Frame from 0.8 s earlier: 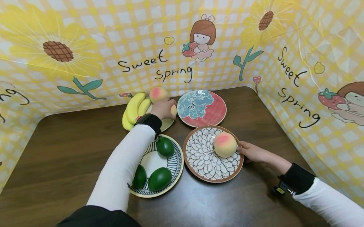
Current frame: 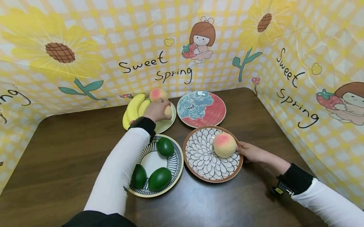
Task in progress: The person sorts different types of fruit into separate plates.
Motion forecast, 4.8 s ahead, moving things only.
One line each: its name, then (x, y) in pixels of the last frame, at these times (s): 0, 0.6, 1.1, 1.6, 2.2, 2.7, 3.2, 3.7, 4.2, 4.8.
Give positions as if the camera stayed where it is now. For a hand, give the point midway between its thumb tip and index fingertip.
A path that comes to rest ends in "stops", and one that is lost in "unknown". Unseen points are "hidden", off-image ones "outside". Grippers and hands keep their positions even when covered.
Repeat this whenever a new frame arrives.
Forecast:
yellow-pink peach: (166, 110) (166, 109) (179, 107) (195, 119) (211, 157) (211, 166) (212, 166) (212, 164) (208, 163) (208, 163)
left hand: (164, 112) (166, 110) (179, 107) (196, 121) (212, 158) (211, 167) (214, 167) (215, 163) (196, 116) (167, 97)

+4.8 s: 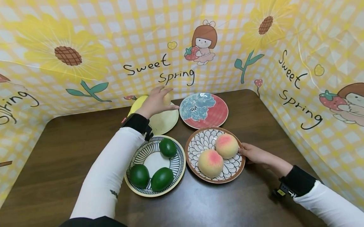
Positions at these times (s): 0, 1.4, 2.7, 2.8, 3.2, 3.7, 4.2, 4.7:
yellow-pink peach: (164, 97) (166, 98) (166, 100) (166, 100) (170, 101) (181, 106) (202, 124) (207, 141)
left hand: (170, 98) (166, 100) (164, 101) (165, 101) (169, 100) (180, 107) (200, 125) (205, 140)

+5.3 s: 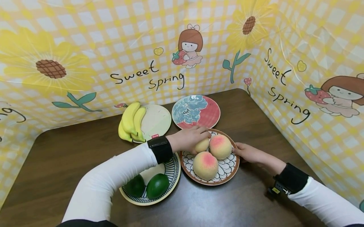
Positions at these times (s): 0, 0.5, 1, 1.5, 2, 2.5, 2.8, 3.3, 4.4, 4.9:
yellow banana: (127, 118) (127, 118) (127, 118) (127, 118) (127, 118) (127, 116) (128, 116) (128, 115) (170, 105) (193, 102)
left hand: (199, 145) (198, 146) (199, 144) (154, 108) (119, 106) (126, 111) (125, 111) (125, 110) (167, 99) (188, 97)
right hand: (224, 150) (225, 149) (224, 140) (217, 118) (210, 116) stops

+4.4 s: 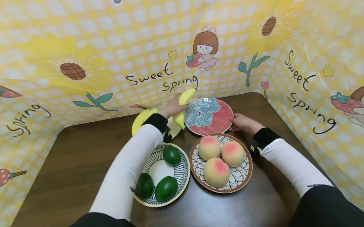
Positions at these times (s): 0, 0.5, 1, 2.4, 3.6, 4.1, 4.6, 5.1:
yellow banana: (182, 107) (206, 105) (213, 115) (216, 115) stops
yellow banana: (149, 114) (149, 114) (149, 114) (149, 114) (153, 123) (154, 123) (156, 116) (175, 107)
left hand: (179, 101) (200, 99) (208, 107) (131, 111) (152, 125) (152, 119) (153, 109) (171, 101)

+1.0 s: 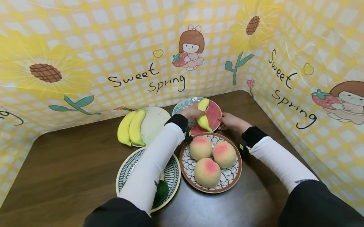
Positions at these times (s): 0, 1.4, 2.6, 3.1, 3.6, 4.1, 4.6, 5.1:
yellow banana: (135, 127) (135, 127) (139, 126) (141, 126) (143, 118) (163, 108) (178, 107) (186, 110)
left hand: (196, 106) (116, 114) (139, 128) (139, 121) (140, 111) (158, 101) (174, 100) (181, 103)

